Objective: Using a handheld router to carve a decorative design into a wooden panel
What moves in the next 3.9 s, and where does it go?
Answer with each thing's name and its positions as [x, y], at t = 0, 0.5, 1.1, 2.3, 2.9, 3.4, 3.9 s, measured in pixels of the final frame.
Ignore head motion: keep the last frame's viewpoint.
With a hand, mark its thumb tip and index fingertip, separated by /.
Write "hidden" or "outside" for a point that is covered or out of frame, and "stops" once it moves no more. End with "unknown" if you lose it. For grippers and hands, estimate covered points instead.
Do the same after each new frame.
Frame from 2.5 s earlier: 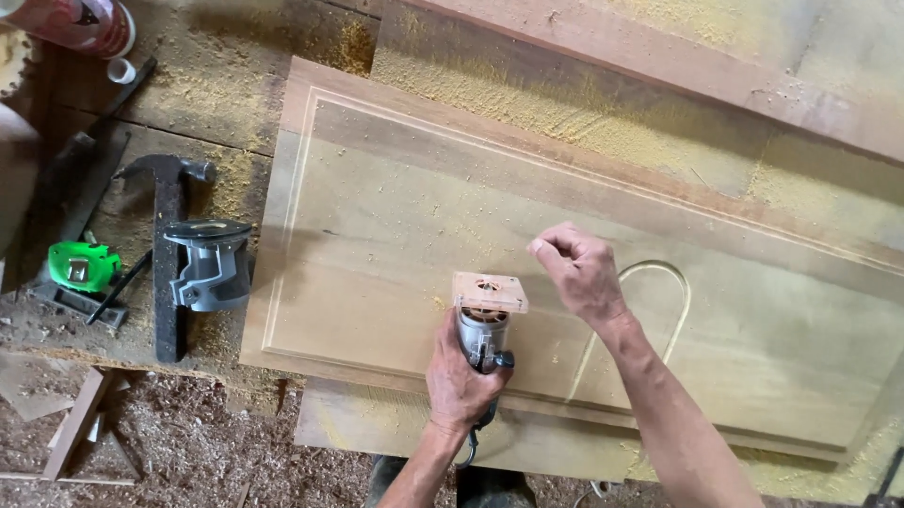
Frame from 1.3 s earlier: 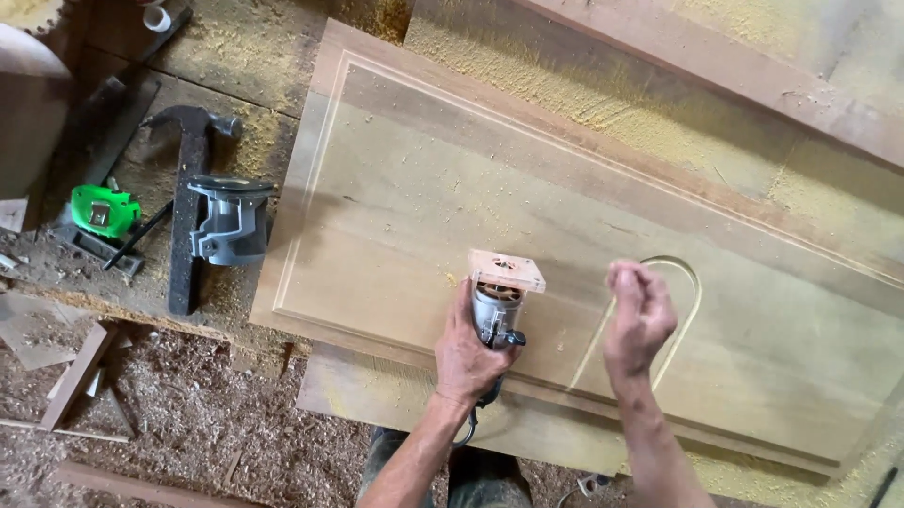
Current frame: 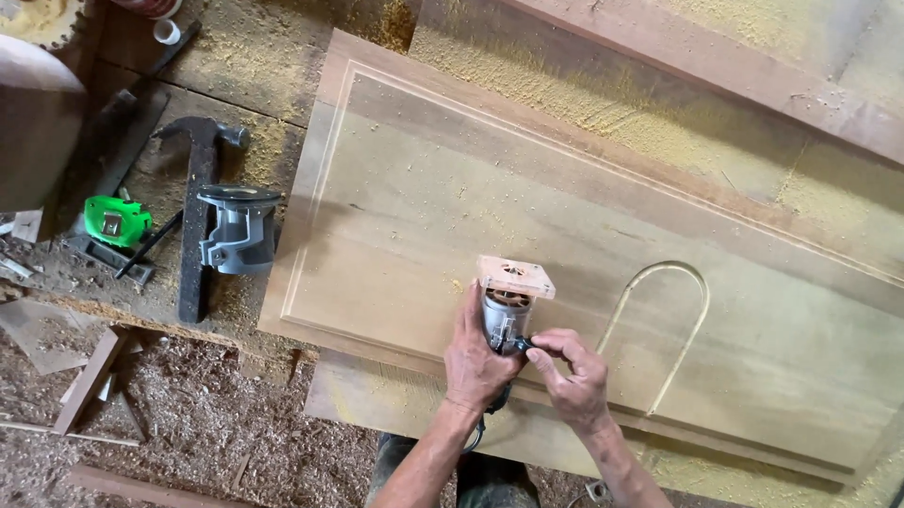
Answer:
silver and teal handheld trim router: [504, 323] [506, 325] [509, 321] [510, 328] [508, 327] [509, 342] [573, 439]
left hand: [530, 345]/[471, 285] [520, 348]/[473, 282] [522, 348]/[477, 279] [526, 362]/[478, 294] [522, 365]/[479, 294] [542, 370]/[505, 312] [614, 471]/[546, 395]
right hand: [535, 354]/[535, 343] [529, 359]/[535, 336] [539, 337]/[541, 355] [532, 362]/[541, 337] [531, 350]/[535, 346] [528, 372]/[539, 363] [596, 475]/[604, 467]

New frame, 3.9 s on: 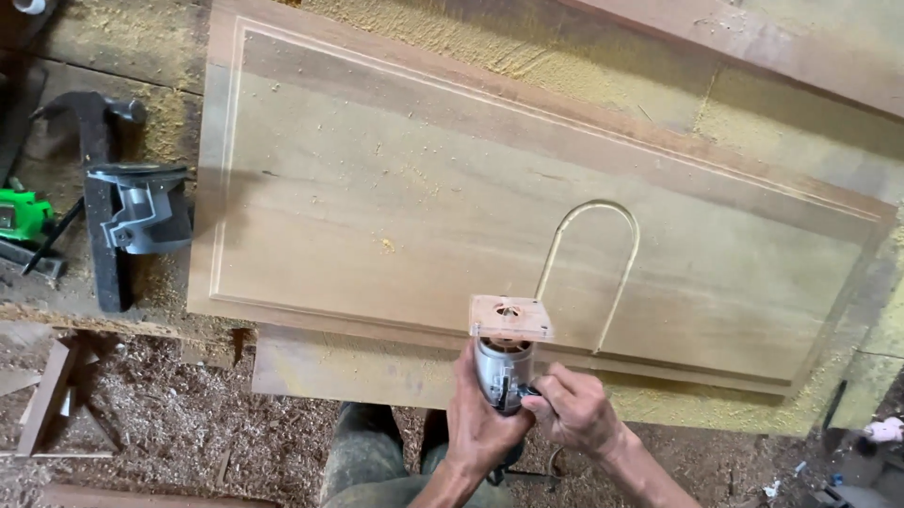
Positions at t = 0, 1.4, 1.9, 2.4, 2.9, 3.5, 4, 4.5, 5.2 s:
silver and teal handheld trim router: [504, 375] [648, 368] [652, 347] [660, 330] [669, 309] [675, 315] [645, 326] [649, 368] [642, 362]
left hand: [540, 397]/[478, 338] [659, 341]/[622, 356] [660, 316]/[629, 332] [665, 300]/[634, 318] [672, 277]/[638, 299] [672, 277]/[642, 299] [668, 363]/[603, 286] [678, 400]/[609, 323] [660, 353]/[620, 353]
right hand: [526, 405]/[538, 399] [699, 393]/[674, 415] [728, 415]/[729, 390] [728, 352]/[705, 386] [744, 373]/[755, 337] [757, 337]/[737, 365] unknown

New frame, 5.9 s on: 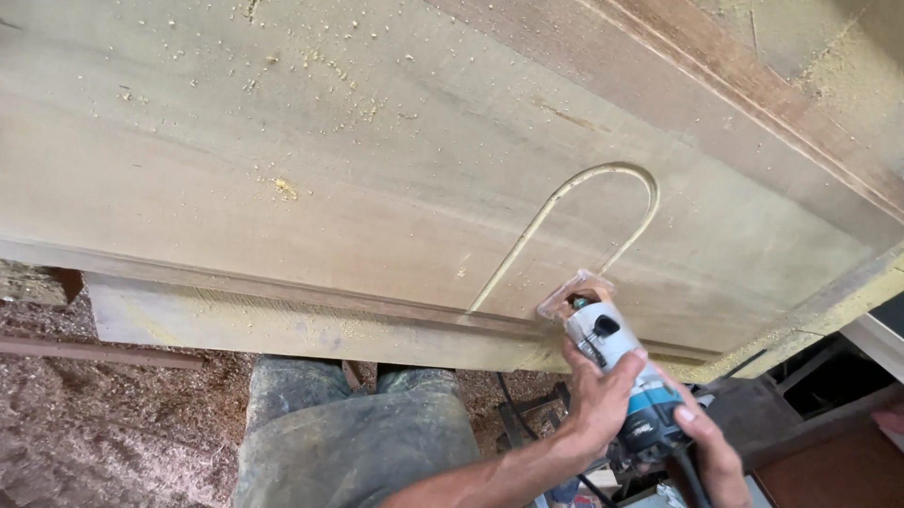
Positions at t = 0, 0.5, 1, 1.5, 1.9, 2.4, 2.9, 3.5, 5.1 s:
silver and teal handheld trim router: [612, 353] [628, 345] [569, 394] [498, 463] outside outside outside outside outside
left hand: [638, 355]/[593, 334] [653, 338]/[587, 328] [591, 406]/[537, 367] outside/[473, 409] outside/[487, 471] outside outside outside outside
right hand: [681, 410]/[644, 370] [694, 393]/[655, 357] [609, 460]/[591, 410] outside/[497, 464] outside/[554, 503] outside outside outside outside

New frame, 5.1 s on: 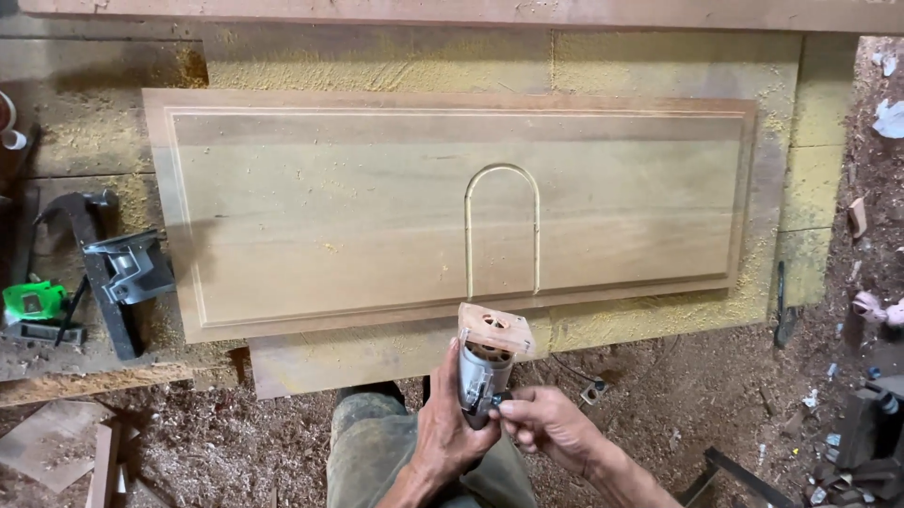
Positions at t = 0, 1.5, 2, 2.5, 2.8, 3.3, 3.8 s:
silver and teal handheld trim router: [483, 381] [487, 388] [498, 390] [499, 389] [501, 391] [505, 403] [504, 412]
left hand: [496, 414]/[449, 343] [494, 419]/[442, 363] [496, 423]/[446, 367] [498, 423]/[448, 368] [500, 428]/[454, 368] [497, 418]/[512, 375] [499, 421]/[520, 378]

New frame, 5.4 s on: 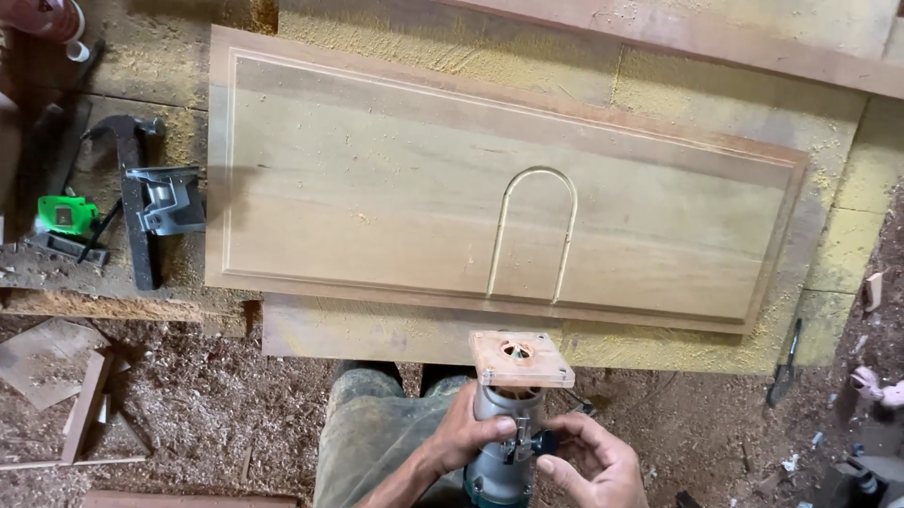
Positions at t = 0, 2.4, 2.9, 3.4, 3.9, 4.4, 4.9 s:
left hand: [512, 428]/[538, 391] [513, 433]/[539, 390] [513, 433]/[535, 390] [508, 433]/[534, 399] [503, 446]/[535, 406] [509, 444]/[541, 411] [501, 447]/[530, 416]

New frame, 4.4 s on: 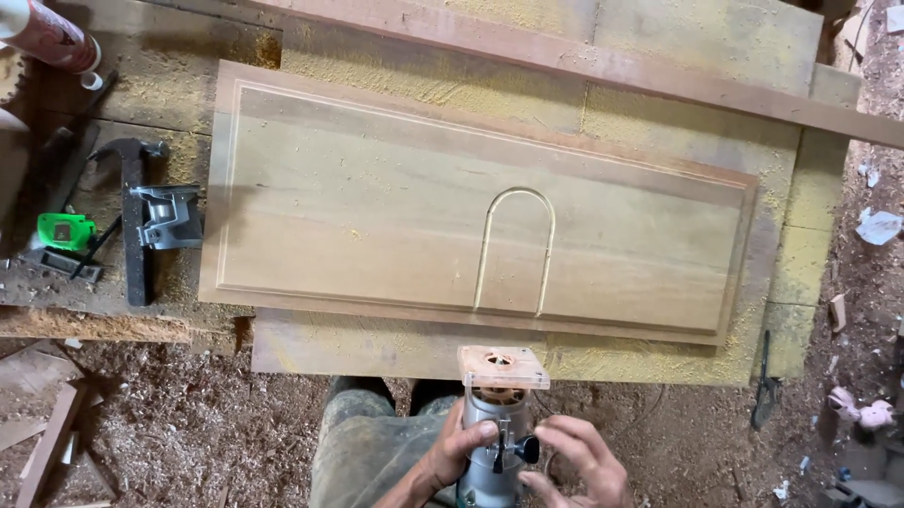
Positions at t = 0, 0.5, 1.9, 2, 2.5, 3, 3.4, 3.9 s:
silver and teal handheld trim router: [496, 428] [488, 430] outside outside outside outside outside [567, 373]
left hand: [497, 431]/[526, 404] [490, 435]/[517, 410] outside outside outside [500, 502]/[571, 470] outside/[565, 461] [559, 340]/[570, 357]
right hand: [521, 471]/[537, 432] [520, 451]/[529, 460] outside outside outside outside outside [599, 431]/[597, 407]

